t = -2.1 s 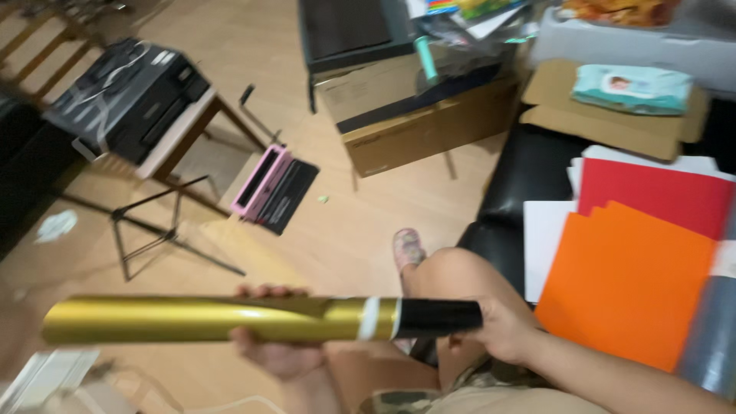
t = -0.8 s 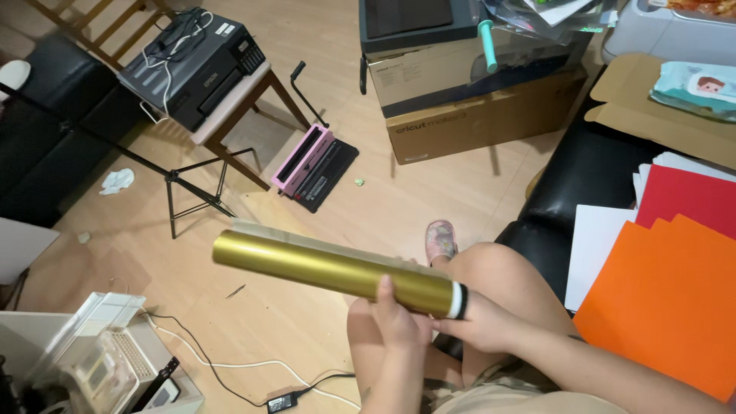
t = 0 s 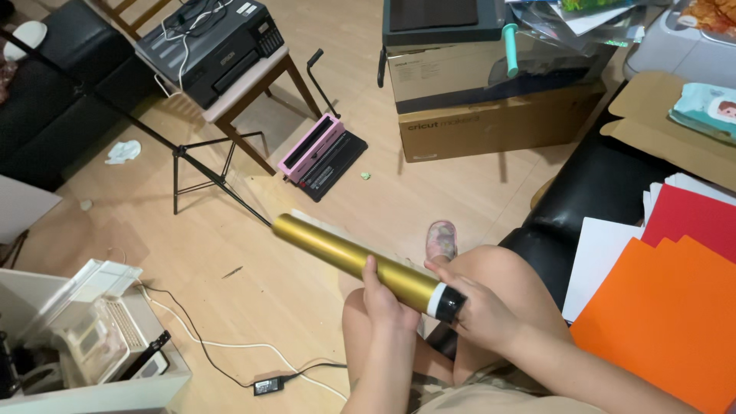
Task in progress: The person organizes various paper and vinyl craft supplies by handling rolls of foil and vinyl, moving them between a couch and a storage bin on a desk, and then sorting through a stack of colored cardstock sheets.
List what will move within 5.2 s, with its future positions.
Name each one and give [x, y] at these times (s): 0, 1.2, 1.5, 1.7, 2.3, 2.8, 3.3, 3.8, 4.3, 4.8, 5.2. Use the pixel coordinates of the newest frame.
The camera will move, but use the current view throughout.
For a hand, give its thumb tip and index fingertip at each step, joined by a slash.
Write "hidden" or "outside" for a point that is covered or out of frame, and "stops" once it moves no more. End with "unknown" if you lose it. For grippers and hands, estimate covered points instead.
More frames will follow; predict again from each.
matte gold vinyl roll with black core: [366, 266] [331, 243] [323, 257] [319, 244] [344, 221] [335, 235] [351, 234] [325, 228] [353, 223] [383, 240] [410, 226]
left hand: [372, 264]/[386, 267] [353, 256]/[349, 245] [341, 255]/[344, 255] [346, 245]/[341, 247] [377, 247]/[369, 236] [370, 236]/[359, 240] [360, 247]/[366, 226] [375, 242]/[362, 243] [393, 272]/[397, 243] [465, 289]/[457, 279] [481, 289]/[473, 284]
right hand: [437, 317]/[432, 270] [456, 329]/[423, 315] [448, 297]/[436, 275] [478, 304]/[456, 294] [448, 370]/[448, 382] [466, 296]/[458, 292] [463, 398]/[462, 411] [441, 328]/[444, 317] [453, 383]/[443, 383] [501, 261]/[450, 261] [495, 259]/[443, 267]

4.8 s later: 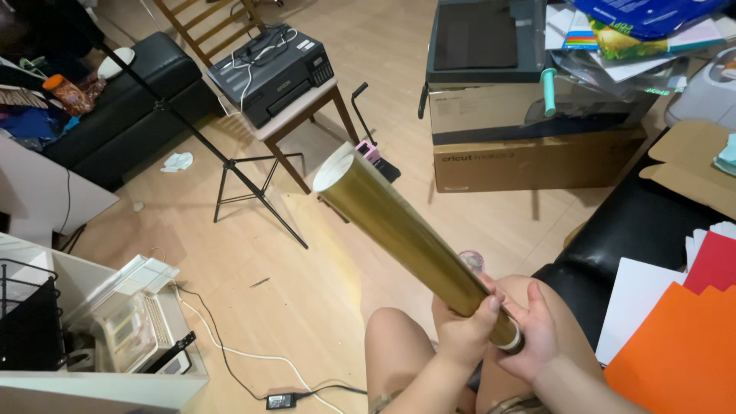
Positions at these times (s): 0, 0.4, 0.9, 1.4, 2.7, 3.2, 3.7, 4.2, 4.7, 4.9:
matte gold vinyl roll with black core: [420, 253] [447, 242] [396, 259] [391, 249] [365, 245] [383, 227] [381, 231] [403, 228] [406, 229] [421, 215]
left hand: [499, 302]/[491, 294] [515, 305]/[506, 301] [421, 262]/[423, 269] [433, 265]/[425, 270] [416, 265]/[403, 265] [409, 282]/[424, 263] [432, 257]/[418, 256] [439, 250]/[433, 250] [455, 257]/[443, 256] [459, 273]/[464, 259]
right hand: [534, 286]/[482, 282] [528, 283]/[475, 286] [473, 345]/[467, 322] [465, 333]/[458, 296] [503, 293]/[482, 305] [474, 404]/[453, 413] [462, 357]/[471, 357] [456, 362]/[450, 351] [474, 382]/[486, 390] [503, 389]/[494, 412]

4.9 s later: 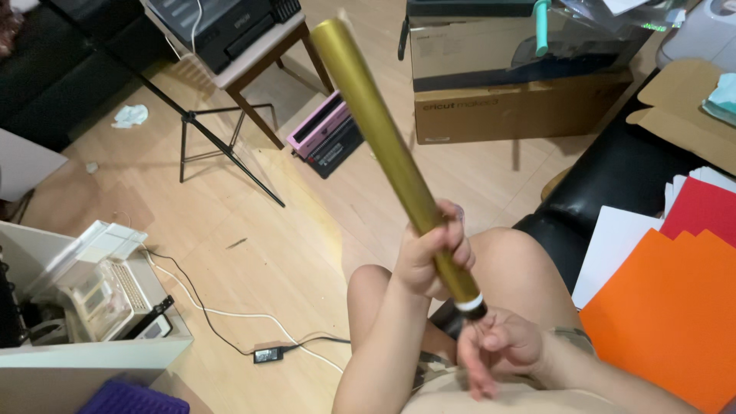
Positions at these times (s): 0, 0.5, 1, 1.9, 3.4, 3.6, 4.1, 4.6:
matte gold vinyl roll with black core: [400, 173] [364, 193] [372, 208] [349, 172] [577, 233] [603, 238] [638, 255] [591, 244]
left hand: [441, 236]/[447, 220] [434, 228]/[412, 224] [412, 219]/[400, 221] [416, 205]/[402, 193] [569, 255]/[547, 271] [579, 294]/[551, 250] [673, 291]/[670, 210] [617, 227]/[646, 217]
right hand: [485, 349]/[476, 371] [454, 325]/[464, 332] [456, 310]/[467, 306] [503, 255]/[483, 256] [554, 253]/[559, 256] [558, 257]/[562, 256] [603, 252]/[567, 233] [570, 227]/[565, 206]

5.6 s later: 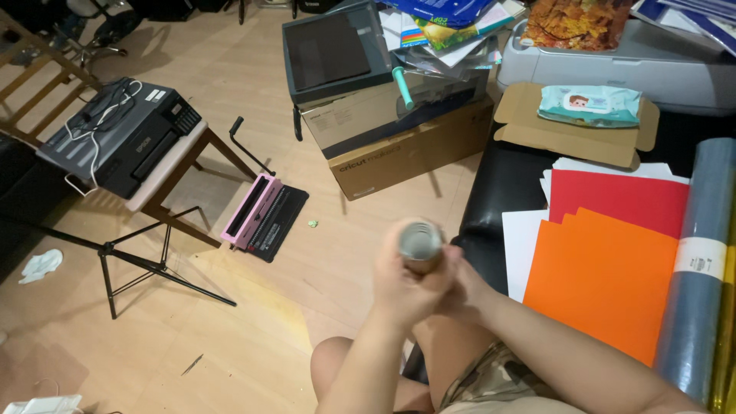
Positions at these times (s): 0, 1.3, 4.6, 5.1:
matte gold vinyl roll with black core: [422, 255] [380, 299] [375, 326] [365, 333]
shiny gold foil roll: [727, 328] [727, 328] [558, 196] [548, 214]
left hand: [455, 253]/[437, 227] [306, 285]/[309, 289] [367, 367]/[344, 348] [361, 371]/[334, 344]
right hand: [412, 302]/[407, 243] [536, 274]/[514, 277] [600, 203]/[609, 167] [623, 203]/[615, 170]

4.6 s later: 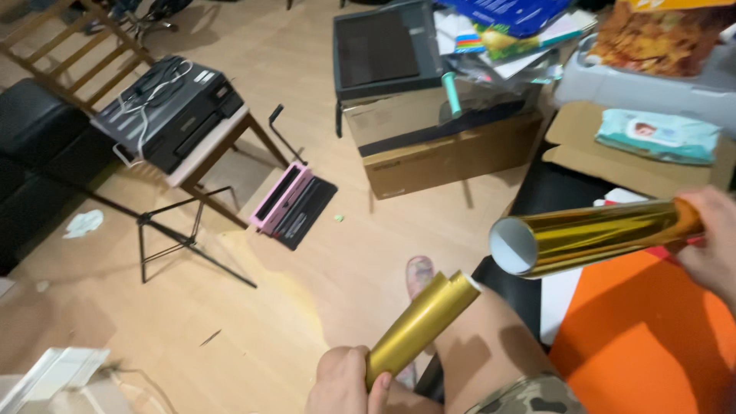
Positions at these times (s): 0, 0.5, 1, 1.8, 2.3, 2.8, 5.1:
matte gold vinyl roll with black core: [403, 343] [392, 349] [405, 379] outside [408, 387] [401, 334] hidden
shiny gold foil roll: [609, 232] [596, 249] [586, 263] [568, 288] [568, 287] [558, 272] hidden
left hand: [391, 384]/[369, 359] [385, 387]/[360, 355] [417, 413]/[409, 355] [434, 390]/[434, 335] [352, 314]/[414, 321] [312, 348]/[343, 311] unknown
right hand: [657, 247]/[673, 211] [685, 251]/[680, 214] unknown

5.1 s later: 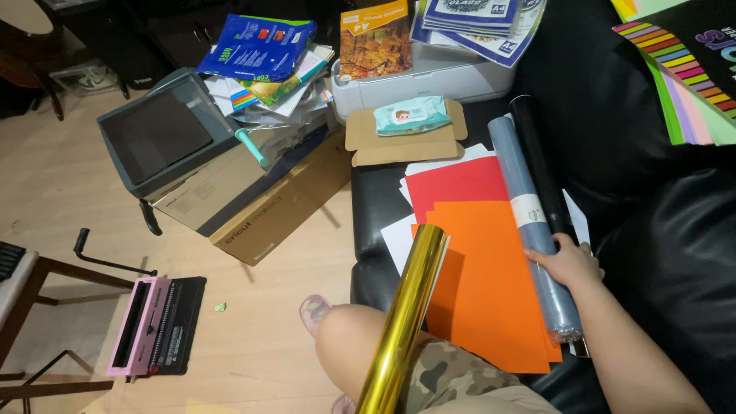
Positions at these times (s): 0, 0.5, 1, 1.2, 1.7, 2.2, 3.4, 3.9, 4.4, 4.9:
shiny gold foil roll: hidden hidden [314, 317] [287, 340] outside outside hidden hidden outside hidden
blue-grey vinyl roll with white label: [532, 224] [533, 219] [524, 202] [462, 192] [237, 362] [210, 339] outside outside outside outside
glossy black vinyl roll: [552, 207] [554, 205] [527, 238] [514, 253] outside [44, 359] outside outside outside hidden
right hand: [523, 256]/[555, 244] [518, 260]/[553, 233] [542, 248]/[538, 234] [489, 249]/[475, 235] [324, 391]/[295, 368] [323, 315]/[304, 308] unknown

